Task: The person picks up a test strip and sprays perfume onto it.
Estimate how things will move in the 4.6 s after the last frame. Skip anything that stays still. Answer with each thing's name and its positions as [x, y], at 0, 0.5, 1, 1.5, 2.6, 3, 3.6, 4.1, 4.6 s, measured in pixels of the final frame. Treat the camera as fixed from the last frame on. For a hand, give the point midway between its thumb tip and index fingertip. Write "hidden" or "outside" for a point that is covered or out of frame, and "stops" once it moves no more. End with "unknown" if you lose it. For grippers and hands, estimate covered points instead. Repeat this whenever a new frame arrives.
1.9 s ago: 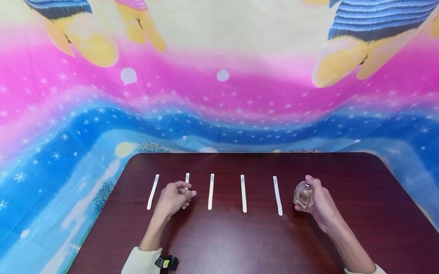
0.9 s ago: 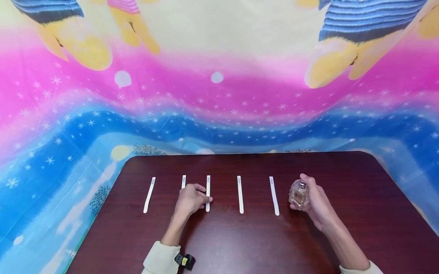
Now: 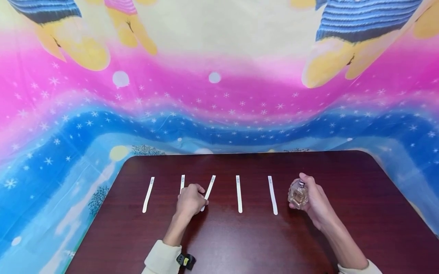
glass perfume bottle: [298, 193] [296, 193] [296, 193] [299, 192] [298, 193] [296, 192] [293, 192] [290, 192] [286, 191]
white paper test strip: [209, 193] [209, 192] [209, 193] [207, 188] [214, 185] [220, 185] [228, 189] [235, 191] [243, 191]
left hand: [208, 198] [209, 199] [208, 201] [206, 196] [215, 192] [220, 193] [230, 196] [236, 198] [244, 199]
right hand: [299, 180] [297, 180] [297, 179] [301, 179] [300, 180] [297, 178] [294, 178] [290, 178] [286, 177]

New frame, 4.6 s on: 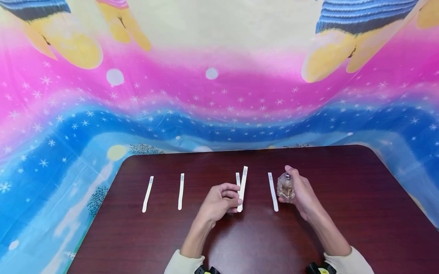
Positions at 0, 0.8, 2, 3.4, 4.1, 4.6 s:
white paper test strip: [243, 189] [257, 191] [262, 194] [244, 187] [225, 187] [217, 185]
left hand: [244, 197] [258, 199] [264, 203] [245, 195] [226, 193] [219, 193]
right hand: [287, 174] [283, 174] [279, 174] [289, 172] [294, 169] [290, 173]

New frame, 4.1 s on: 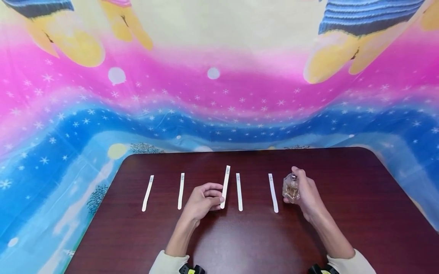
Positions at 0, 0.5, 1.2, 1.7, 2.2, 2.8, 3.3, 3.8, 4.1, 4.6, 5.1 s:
white paper test strip: [225, 187] [217, 185] [215, 187] [215, 188] stops
left hand: [226, 194] [219, 193] [216, 194] [216, 195] [216, 195] [213, 197] [212, 196] [219, 194] [233, 196] [242, 198] [241, 200]

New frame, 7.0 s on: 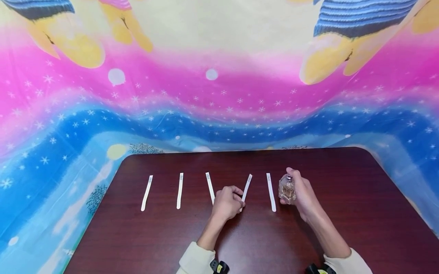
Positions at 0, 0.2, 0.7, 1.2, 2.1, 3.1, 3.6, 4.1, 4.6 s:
glass perfume bottle: [287, 189] [287, 189] [287, 189] [288, 189] [281, 186] [277, 182] [281, 181] stops
white paper test strip: [246, 191] [245, 193] [253, 192] [255, 192] [258, 192] [262, 192] [259, 189] [255, 189] [251, 190]
left hand: [246, 201] [247, 201] [256, 200] [258, 200] [261, 200] [266, 200] [262, 198] [259, 197] [255, 197]
right hand: [288, 176] [288, 176] [289, 176] [289, 177] [281, 169] [278, 168] [284, 168] stops

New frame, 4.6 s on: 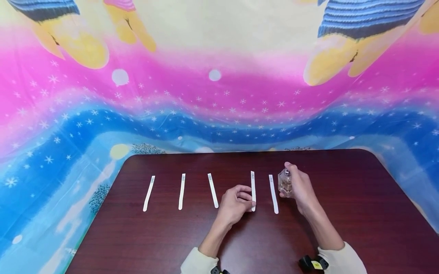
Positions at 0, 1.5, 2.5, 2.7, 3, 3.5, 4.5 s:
glass perfume bottle: [285, 183] [288, 182] [298, 184] [303, 187] [308, 190] [311, 190] [316, 192]
white paper test strip: [253, 191] [247, 192] stops
left hand: [257, 199] [250, 200] [256, 198] [261, 199] [269, 200] [277, 200] [277, 201]
right hand: [287, 170] [289, 169] [299, 171] [303, 173] [308, 176] [311, 176] [315, 178]

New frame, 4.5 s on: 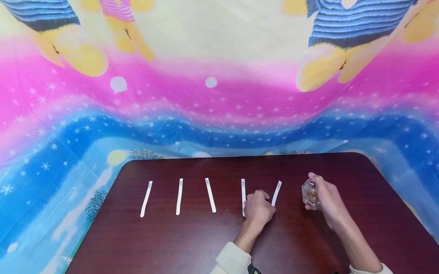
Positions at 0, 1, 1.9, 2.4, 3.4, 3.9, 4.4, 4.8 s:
glass perfume bottle: [311, 195] [308, 195] [315, 194] [318, 193] [321, 194] [319, 194] [317, 195] [315, 194]
white paper test strip: [274, 198] [281, 200] [294, 200] [301, 202] [304, 202] [296, 199] [283, 194] [274, 194]
left hand: [273, 205] [284, 206] [298, 208] [306, 210] [309, 210] [301, 207] [287, 203] [278, 202]
right hand: [310, 181] [308, 182] [313, 178] [319, 178] [323, 179] [322, 178] [323, 176] [316, 178]

